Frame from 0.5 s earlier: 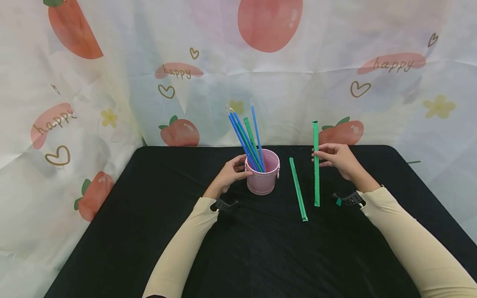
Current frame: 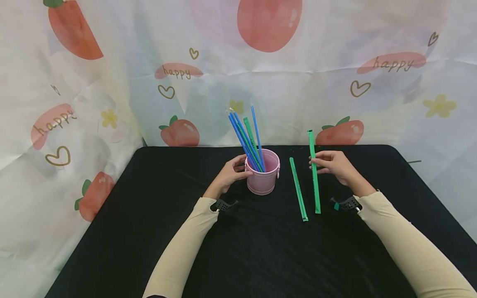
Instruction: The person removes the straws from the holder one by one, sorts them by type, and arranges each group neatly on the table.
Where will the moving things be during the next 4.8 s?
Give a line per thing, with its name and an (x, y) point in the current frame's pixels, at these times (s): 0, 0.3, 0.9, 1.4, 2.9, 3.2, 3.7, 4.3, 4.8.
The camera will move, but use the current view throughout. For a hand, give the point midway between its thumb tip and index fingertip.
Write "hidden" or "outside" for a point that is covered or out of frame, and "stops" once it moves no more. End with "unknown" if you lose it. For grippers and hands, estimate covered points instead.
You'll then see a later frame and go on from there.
green wrapped straw: (314, 171) (313, 176) (311, 179) (310, 180) (309, 184) stops
right hand: (318, 159) (318, 163) (315, 165) (314, 167) (313, 172) stops

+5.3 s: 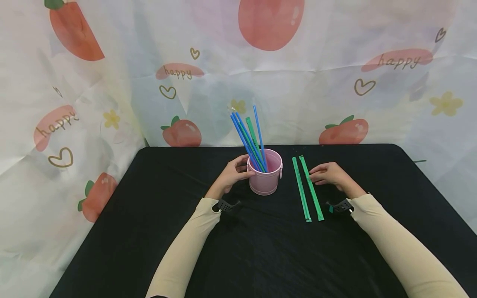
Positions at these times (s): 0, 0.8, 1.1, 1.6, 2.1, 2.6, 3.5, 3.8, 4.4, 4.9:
right hand: (317, 175) (319, 175) (319, 174) (314, 170) (311, 166) (307, 160) (295, 151) (293, 150) (286, 149) (276, 149)

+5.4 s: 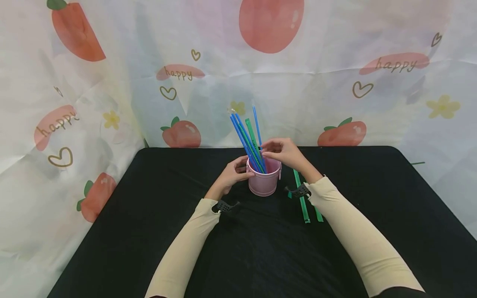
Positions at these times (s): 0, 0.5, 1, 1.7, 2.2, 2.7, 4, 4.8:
blue wrapped straw: (250, 142) (250, 142) (250, 142) (249, 144) (256, 141) (257, 141) (257, 135) (261, 125)
right hand: (270, 151) (265, 150) (263, 150) (260, 150) (260, 152) (261, 151) (266, 137) (269, 125)

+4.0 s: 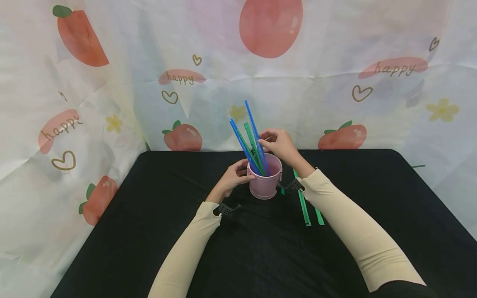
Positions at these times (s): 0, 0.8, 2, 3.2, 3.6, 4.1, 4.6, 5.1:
blue wrapped straw: (257, 138) (261, 128) (268, 116) (288, 124) (296, 134) (308, 144) (319, 152) (330, 159)
right hand: (266, 140) (269, 128) (275, 116) (295, 122) (302, 130) (314, 140) (325, 145) (337, 151)

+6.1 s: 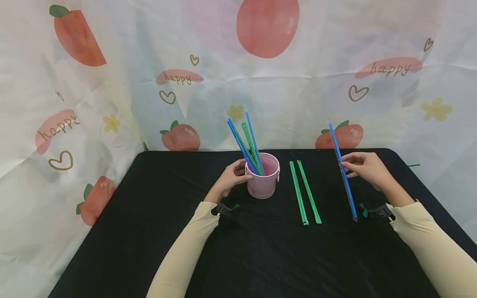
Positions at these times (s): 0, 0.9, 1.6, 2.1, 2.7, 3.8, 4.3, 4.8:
blue wrapped straw: (343, 171) (350, 177) (356, 180) (358, 182) (361, 185) (364, 188) stops
right hand: (348, 162) (354, 167) (359, 170) (362, 171) (363, 173) (366, 176) stops

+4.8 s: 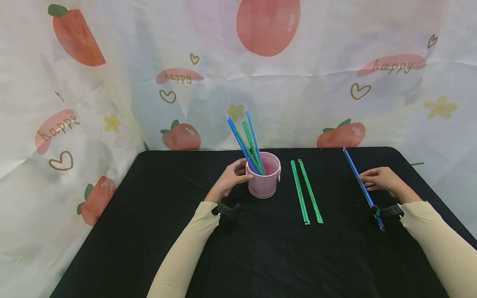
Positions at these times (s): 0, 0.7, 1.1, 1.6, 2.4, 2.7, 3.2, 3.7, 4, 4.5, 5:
right hand: (367, 178) (364, 178) (364, 179) (364, 179) (364, 180) (366, 179) (366, 174) (365, 169) (362, 166) (356, 161) (344, 155)

